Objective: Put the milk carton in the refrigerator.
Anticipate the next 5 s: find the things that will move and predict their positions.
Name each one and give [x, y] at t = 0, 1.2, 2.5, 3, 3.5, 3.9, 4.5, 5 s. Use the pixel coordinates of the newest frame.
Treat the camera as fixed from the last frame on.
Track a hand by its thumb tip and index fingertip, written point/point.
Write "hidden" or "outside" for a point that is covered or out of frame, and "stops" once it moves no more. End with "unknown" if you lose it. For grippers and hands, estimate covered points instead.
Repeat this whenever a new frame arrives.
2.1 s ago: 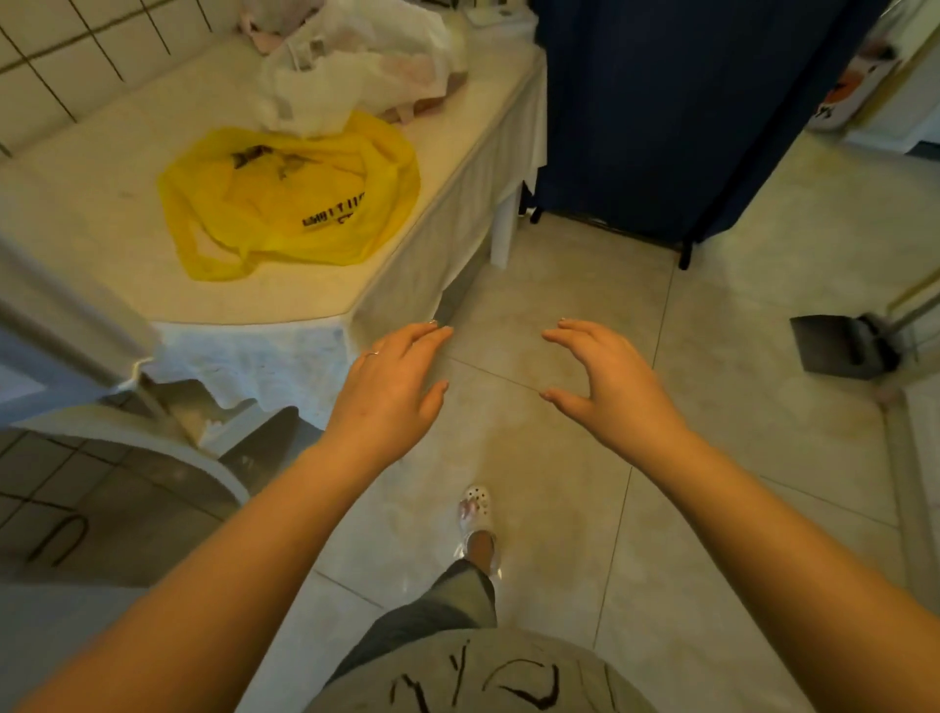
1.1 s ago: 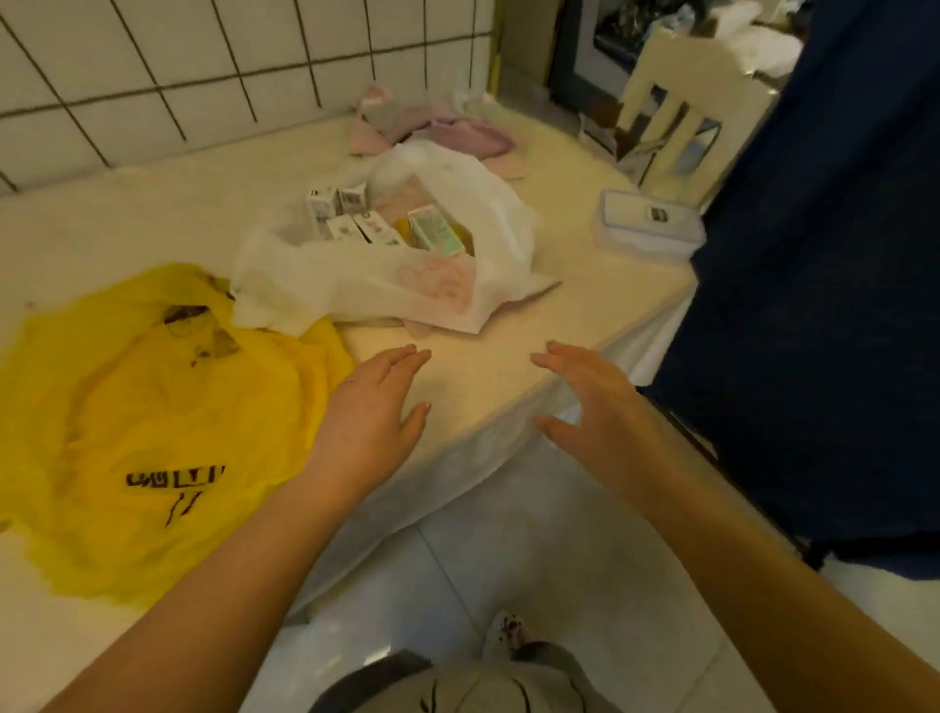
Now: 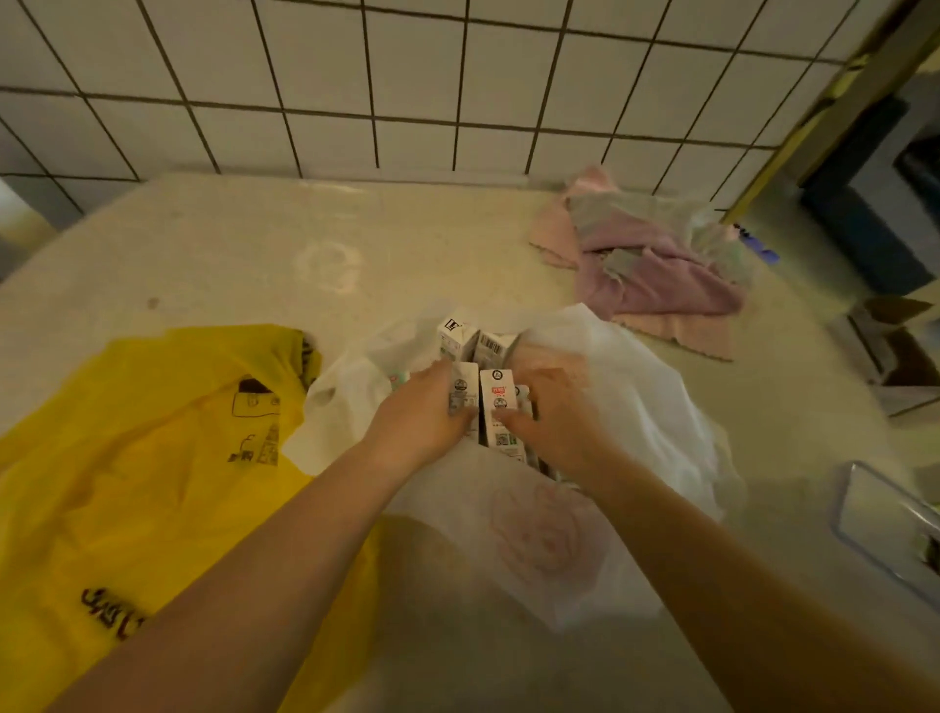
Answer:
small white milk carton: [464, 397] [468, 378] [337, 502] hidden hidden hidden hidden hidden
small white milk carton: [501, 407] [508, 381] [491, 436] hidden hidden hidden hidden hidden
left hand: [477, 405]/[464, 367] [470, 403]/[458, 330] [356, 469]/[282, 360] unknown
right hand: [496, 406]/[507, 376] [493, 401]/[513, 344] [466, 442]/[482, 325] unknown

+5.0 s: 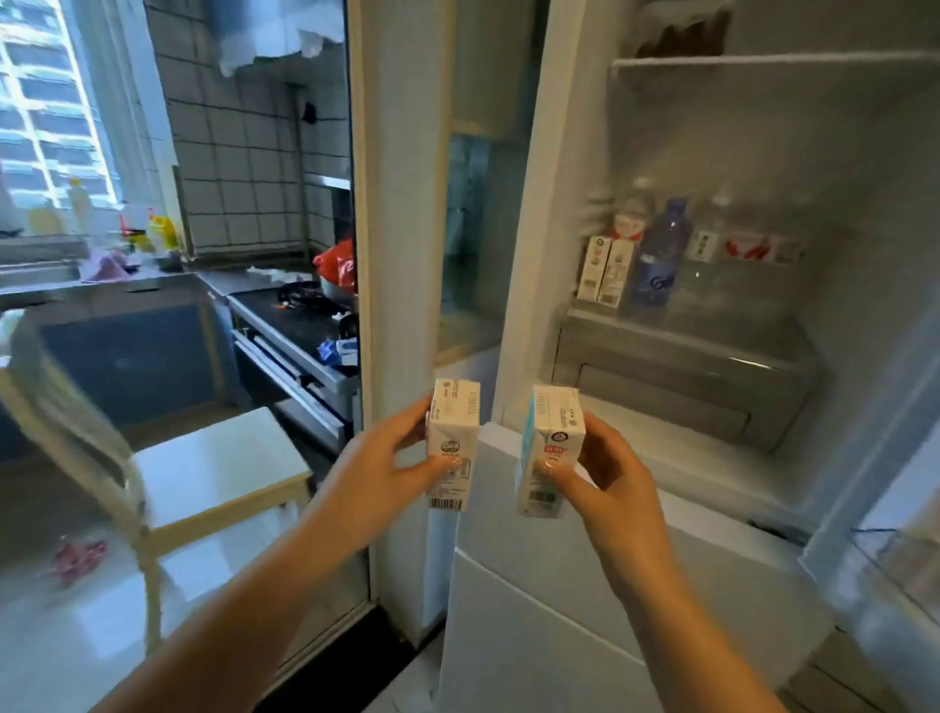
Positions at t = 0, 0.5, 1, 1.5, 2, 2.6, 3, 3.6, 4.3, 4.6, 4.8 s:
small white milk carton: [452, 442] [587, 303] [656, 268] [667, 280] [666, 284] [649, 276] [644, 274] [629, 268] [629, 268] hidden hidden
small white milk carton: [551, 450] [644, 305] [690, 267] [692, 279] [691, 283] [674, 274] [669, 273] [654, 273] [654, 273] hidden hidden
left hand: [452, 455]/[445, 384] [586, 307]/[590, 271] [659, 276]/[663, 243] [670, 283]/[678, 256] [655, 303]/[659, 283] [641, 293]/[634, 287] [634, 290]/[627, 286] [647, 304]/[648, 282] [653, 550]/[688, 523] outside outside
right hand: [539, 460]/[572, 405] [640, 318]/[665, 283] [685, 273]/[708, 248] [687, 284]/[705, 266] [682, 300]/[703, 273] [665, 291]/[685, 271] [659, 290]/[678, 272] [699, 310]/[726, 273] [730, 604]/[801, 564] outside unknown

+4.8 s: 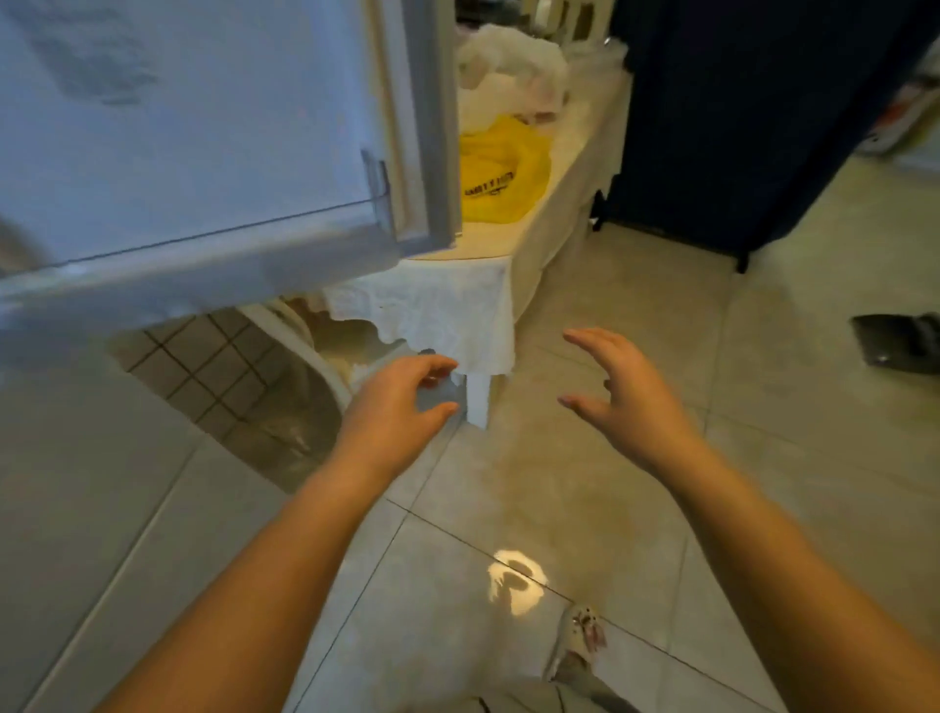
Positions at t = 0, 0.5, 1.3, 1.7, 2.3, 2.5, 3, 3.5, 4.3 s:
small white milk carton: hidden hidden [463, 86] [463, 86] [463, 86] [463, 86] [463, 86] [463, 73] [463, 59]
left hand: [456, 403]/[455, 360] [617, 274]/[611, 247] [574, 102]/[566, 87] [551, 72]/[541, 61] [484, 49]/[468, 39] [470, 54]/[453, 42] [470, 71]/[435, 50] [469, 81]/[431, 58] [462, 67]/[439, 50]
right hand: [555, 395]/[562, 325] [704, 270]/[701, 225] [621, 86]/[613, 61] [594, 42]/[580, 21] [508, 40]/[491, 24] [490, 38]/[478, 40] [466, 47]/[450, 43] [467, 61]/[450, 58] [469, 65]/[455, 48]

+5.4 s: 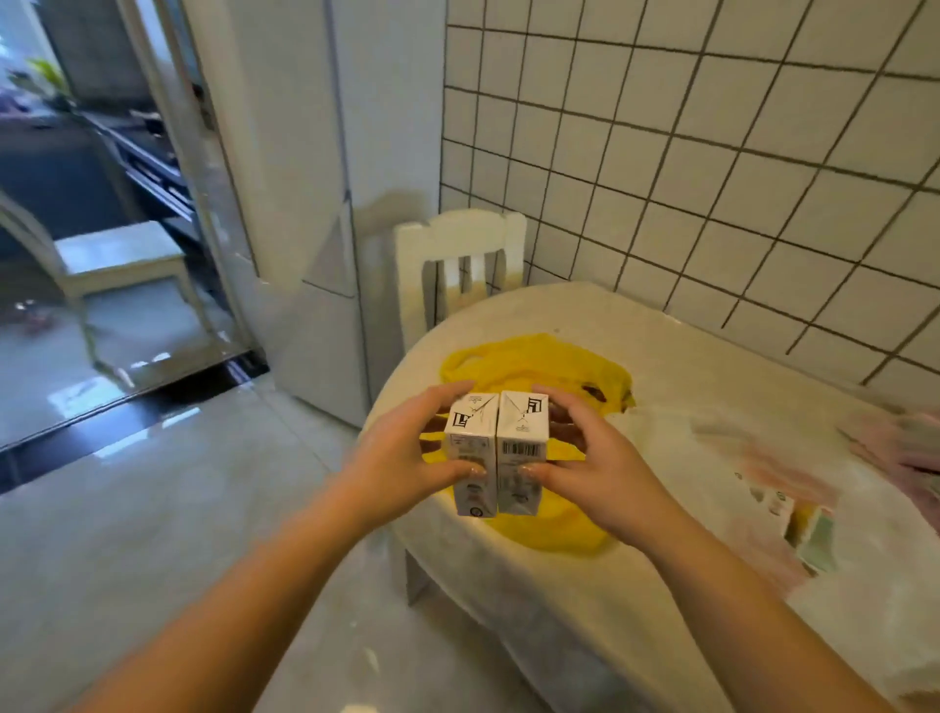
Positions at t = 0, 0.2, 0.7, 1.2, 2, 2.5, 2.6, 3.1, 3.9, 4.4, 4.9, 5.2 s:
small white milk carton: [472, 453] [333, 448] outside outside [154, 96] [251, 68] [262, 61] [294, 74] [291, 63] [280, 63] [297, 69] [303, 74]
small white milk carton: [521, 451] [380, 438] [4, 339] [31, 226] [158, 88] [252, 61] [269, 58] [300, 66] [311, 54] [299, 45] [302, 64] [305, 69]
left hand: [481, 465]/[477, 378] [340, 457]/[326, 372] outside outside [151, 95]/[143, 60] [244, 64]/[249, 37] [257, 57]/[260, 30] [291, 68]/[294, 49] [284, 73]/[281, 53] [276, 59]/[271, 37] [296, 60]/[302, 40] [300, 74]/[307, 45]
right hand: [521, 468]/[524, 386] [373, 453]/[372, 370] outside [19, 222]/[19, 174] [162, 92]/[161, 63] [254, 65]/[267, 44] [272, 60]/[285, 41] [303, 67]/[315, 52] [313, 71]/[323, 54] [308, 46]/[323, 31] [307, 62]/[320, 45] [311, 73]/[324, 56]

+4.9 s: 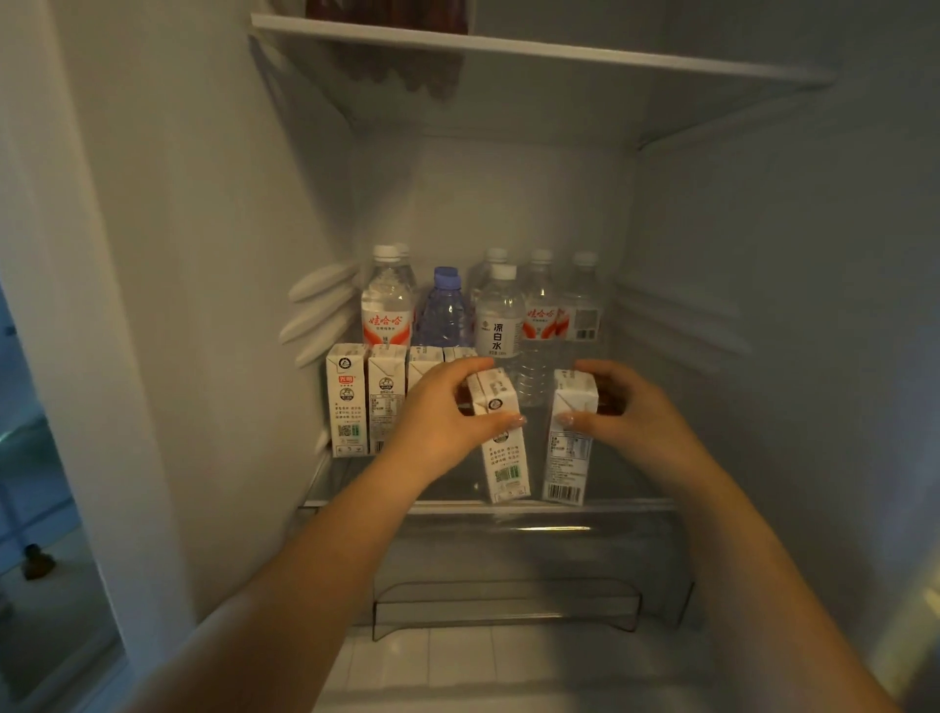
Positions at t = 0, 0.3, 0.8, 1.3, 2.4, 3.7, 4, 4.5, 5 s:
small white milk carton: [499, 435] [513, 439] [541, 375] [507, 399] [498, 401] hidden hidden hidden hidden
small white milk carton: [570, 437] [560, 440] [578, 390] [548, 401] [536, 403] hidden hidden hidden hidden
left hand: [519, 420]/[496, 357] [520, 448]/[502, 362] [542, 377]/[554, 308] [511, 397]/[508, 339] [508, 437]/[505, 370] unknown
right hand: [560, 420]/[569, 364] [561, 441]/[574, 387] [577, 395]/[587, 349] [550, 404]/[554, 357] [544, 409]/[567, 351] unknown

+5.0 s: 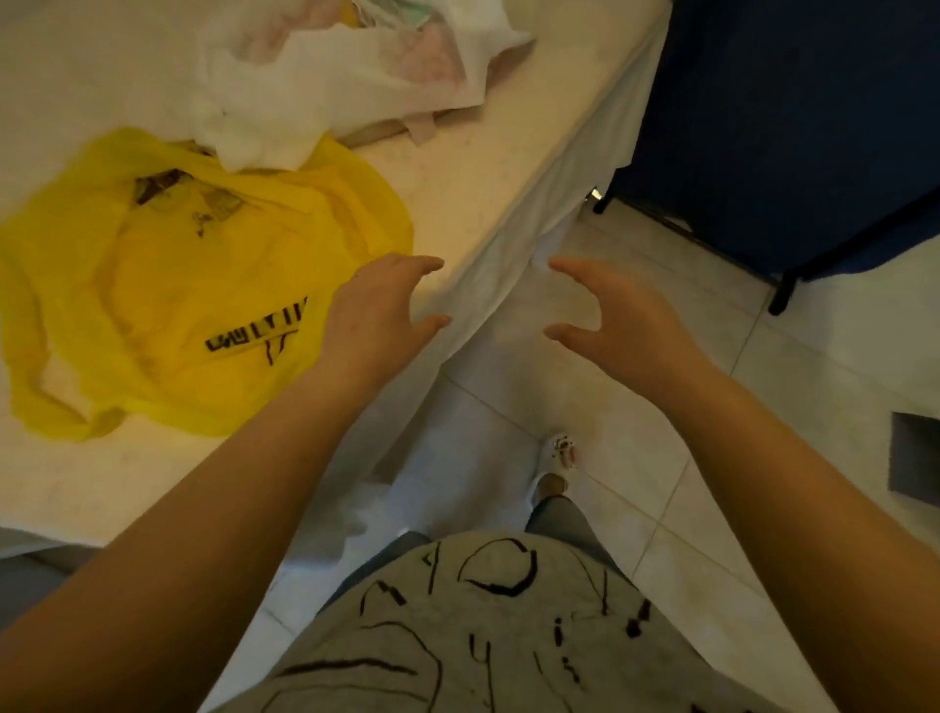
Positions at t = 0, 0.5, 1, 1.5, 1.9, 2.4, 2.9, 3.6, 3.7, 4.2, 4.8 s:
small white milk carton: hidden hidden [325, 20] [325, 20] [332, 80] [340, 64] [353, 52] outside outside [336, 408] hidden
small white milk carton: hidden [359, 21] [359, 21] [359, 21] [362, 56] [363, 53] [373, 32] outside outside [294, 210] hidden
left hand: [446, 316]/[433, 257] [481, 127]/[449, 89] [375, 17]/outside [310, 7]/outside [345, 77]/[300, 70] [355, 69]/[300, 44] [373, 59]/[305, 44] outside outside [354, 417]/[202, 450] unknown
right hand: [543, 325]/[550, 255] [544, 97]/[525, 42] outside [336, 8]/outside [362, 50]/[310, 36] [374, 63]/[317, 31] [383, 43]/outside outside outside [309, 272]/[163, 198] unknown

